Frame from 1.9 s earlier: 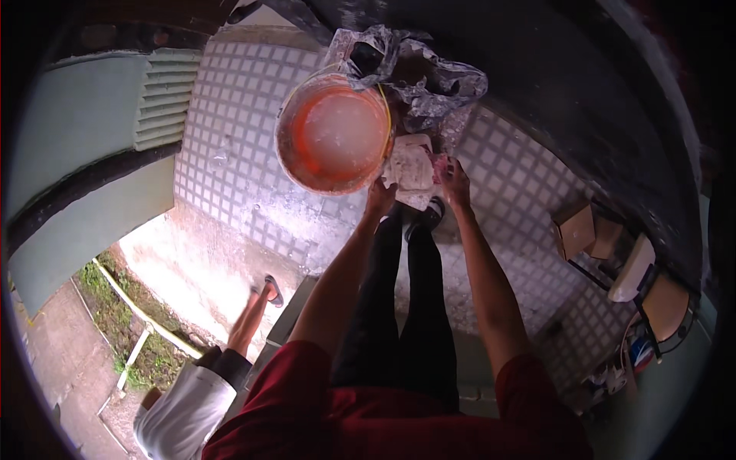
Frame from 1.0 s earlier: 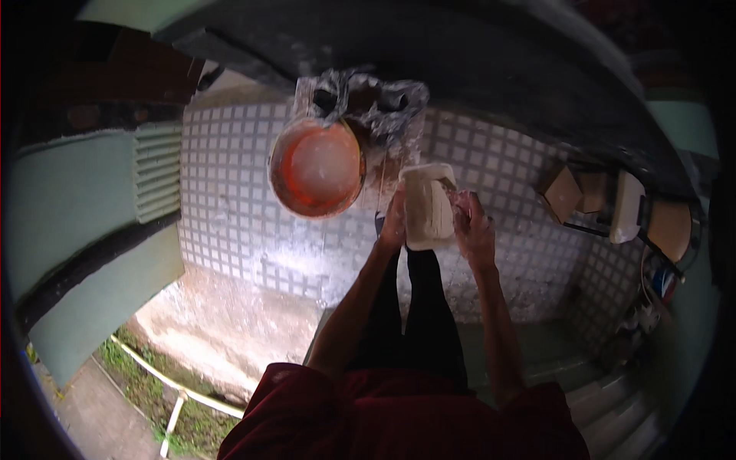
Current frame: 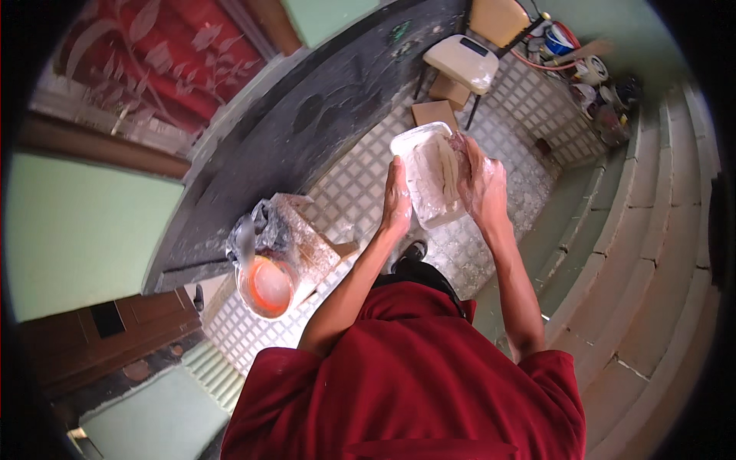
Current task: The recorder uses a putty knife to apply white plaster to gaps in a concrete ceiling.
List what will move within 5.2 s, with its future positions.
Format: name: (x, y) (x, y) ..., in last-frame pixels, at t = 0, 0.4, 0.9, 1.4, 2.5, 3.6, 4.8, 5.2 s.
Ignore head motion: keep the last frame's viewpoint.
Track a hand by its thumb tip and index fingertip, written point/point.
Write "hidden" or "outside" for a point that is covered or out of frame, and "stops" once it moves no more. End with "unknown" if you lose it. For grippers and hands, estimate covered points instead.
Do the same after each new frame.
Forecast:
white plastic plaster tub: (430, 175) (475, 175) (527, 144) (553, 135) (596, 170) (623, 177) (616, 241) (612, 254)
dark red putty scraper: (459, 153) (494, 161) (542, 137) (575, 131) (614, 180) (640, 189) (630, 254) (625, 265)
left hand: (391, 158)/(410, 151) (449, 147)/(461, 152) (513, 108)/(526, 128) (548, 99)/(558, 125) (608, 150)/(601, 173) (638, 169)/(628, 196) (635, 232)/(622, 260) (632, 244)/(617, 273)
right hand: (463, 166)/(460, 143) (500, 173)/(494, 154) (539, 157)/(549, 133) (573, 145)/(585, 128) (611, 179)/(613, 184) (639, 182)/(637, 190) (629, 250)/(626, 255) (625, 262)/(622, 266)

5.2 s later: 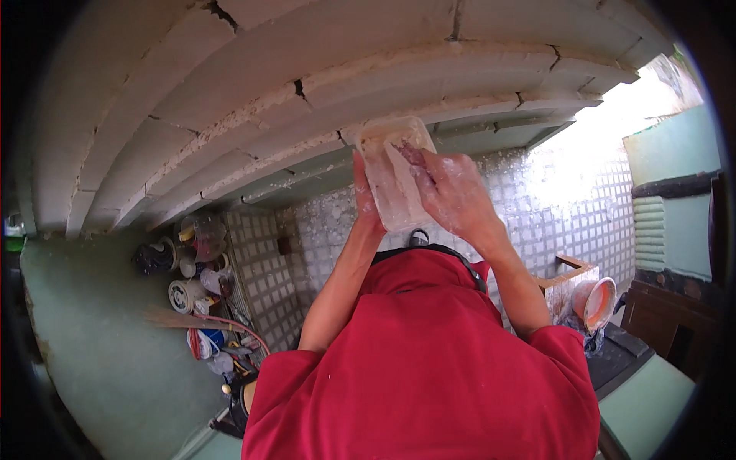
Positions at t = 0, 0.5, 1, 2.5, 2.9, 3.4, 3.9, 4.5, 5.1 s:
white plastic plaster tub: (397, 174) (403, 176) (380, 182) (359, 209) (349, 220) (390, 188) (457, 162) (470, 160) (465, 144)
dark red putty scraper: (413, 160) (419, 154) (405, 156) (352, 204) (363, 203) (438, 162) (510, 147) (497, 141) (522, 131)
left hand: (347, 155)/(396, 137) (351, 157)/(403, 140) (326, 168)/(381, 144) (319, 193)/(362, 181) (308, 203)/(354, 190) (334, 175)/(388, 154) (407, 143)/(454, 128) (427, 138)/(468, 128) (422, 124)/(463, 110)
right hand: (419, 170)/(417, 162) (427, 168)/(427, 162) (413, 168)/(410, 162) (355, 218)/(358, 210) (360, 215)/(364, 209) (430, 178)/(435, 179) (508, 157)/(506, 168) (504, 149)/(504, 147) (526, 139)/(516, 142)

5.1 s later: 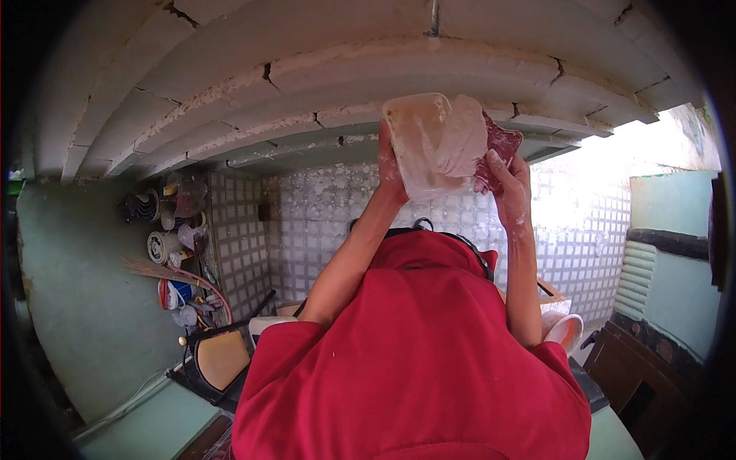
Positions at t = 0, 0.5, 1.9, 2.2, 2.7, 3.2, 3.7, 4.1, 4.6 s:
white plastic plaster tub: (423, 147) (408, 140) (370, 169) (369, 173) (354, 183) (331, 183) (313, 186) (326, 184) (340, 185)
dark red putty scraper: (489, 144) (483, 111) (531, 95) (534, 81) (509, 74) (477, 80) (429, 72) (529, 83) (531, 87)
left hand: (377, 120)/(431, 111) (359, 130)/(398, 111) (324, 163)/(350, 141) (320, 166)/(349, 144) (303, 181)/(332, 155) (282, 180)/(312, 155) (266, 184)/(295, 159) (279, 179)/(308, 154) (293, 179)/(327, 154)
right hand: (490, 154)/(480, 154) (481, 123)/(475, 117) (521, 93)/(518, 92) (524, 89)/(516, 88) (496, 91)/(499, 81) (474, 100)/(473, 82) (432, 105)/(433, 80) (517, 105)/(525, 86) (520, 110)/(528, 90)

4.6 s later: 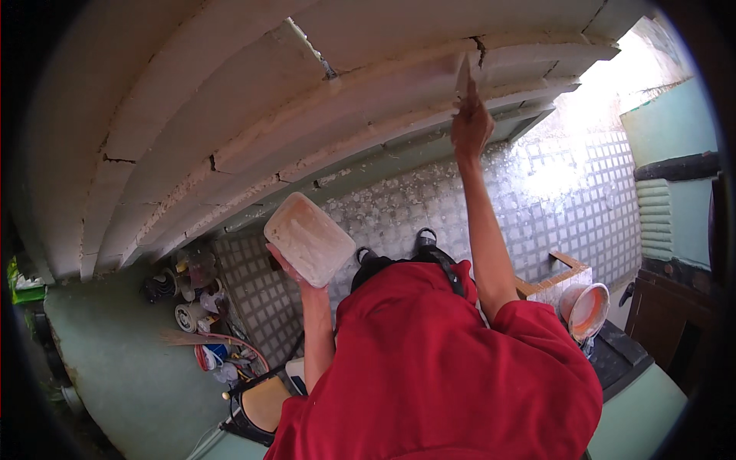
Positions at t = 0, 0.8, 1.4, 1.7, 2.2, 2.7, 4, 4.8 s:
white plastic plaster tub: (309, 239) (331, 238) (331, 239) (321, 241) (306, 245) (290, 259) (295, 252) (294, 254)
dark red putty scraper: (465, 76) (451, 72) (394, 88) (441, 76) (362, 108) (451, 92) (472, 74) (422, 77)
left hand: (266, 247)/(291, 214) (285, 245)/(319, 210) (283, 244)/(318, 209) unknown
right hand: (461, 105)/(462, 81) (452, 105)/(450, 76) (402, 120)/(394, 90) (444, 110)/(440, 81) (382, 135)/(370, 110) (439, 107)/(452, 91) (462, 97)/(463, 79) (418, 107)/(418, 86)

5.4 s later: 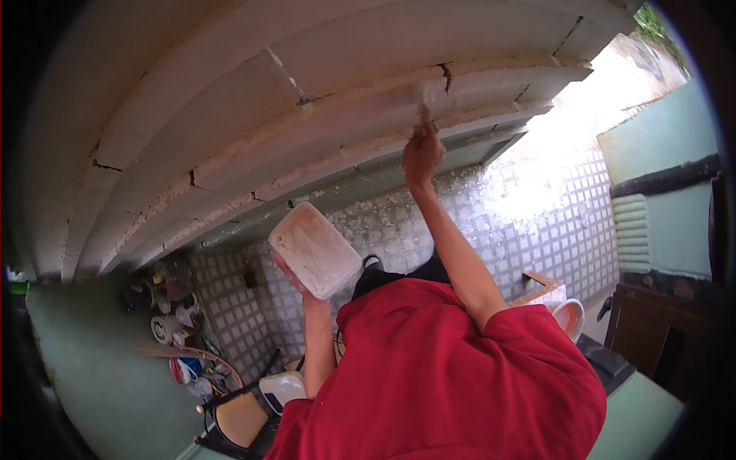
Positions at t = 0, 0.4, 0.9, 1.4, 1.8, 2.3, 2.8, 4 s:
white plastic plaster tub: (315, 250) (369, 260) (404, 226) (397, 234) (401, 232) (406, 228) (403, 233) (395, 220)
dark red putty scraper: (424, 101) (346, 135) (488, 106) (478, 94) (477, 90) (483, 73) (500, 98) (444, 92)
left hand: (270, 257)/(305, 221) (324, 277)/(355, 232) (358, 238)/(393, 198) (354, 244)/(381, 206) unknown
right hand: (411, 136)/(414, 107) (370, 163)/(357, 138) (484, 114)/(475, 109) (470, 95)/(464, 93) (467, 84)/(463, 81) (473, 69)/(467, 64) (488, 104)/(482, 98) (460, 118)/(457, 91)

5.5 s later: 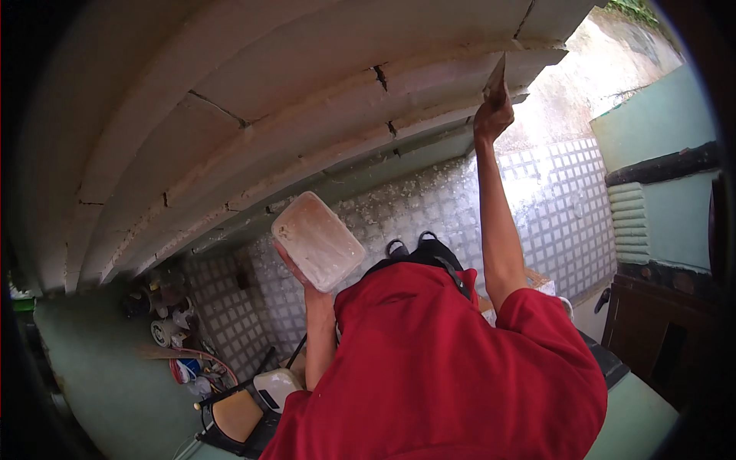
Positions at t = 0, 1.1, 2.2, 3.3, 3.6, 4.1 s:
white plastic plaster tub: (317, 240) hidden (391, 205) (399, 209) (388, 222) (358, 246)
dark red putty scraper: (496, 80) (430, 92) (519, 65) (538, 68) (474, 71) (445, 83)
right hand: (489, 96)/(495, 77) (434, 118)/(436, 88) (511, 77)/(522, 57) (534, 83)/(535, 62) (480, 99)/(475, 72) (454, 112)/(449, 82)

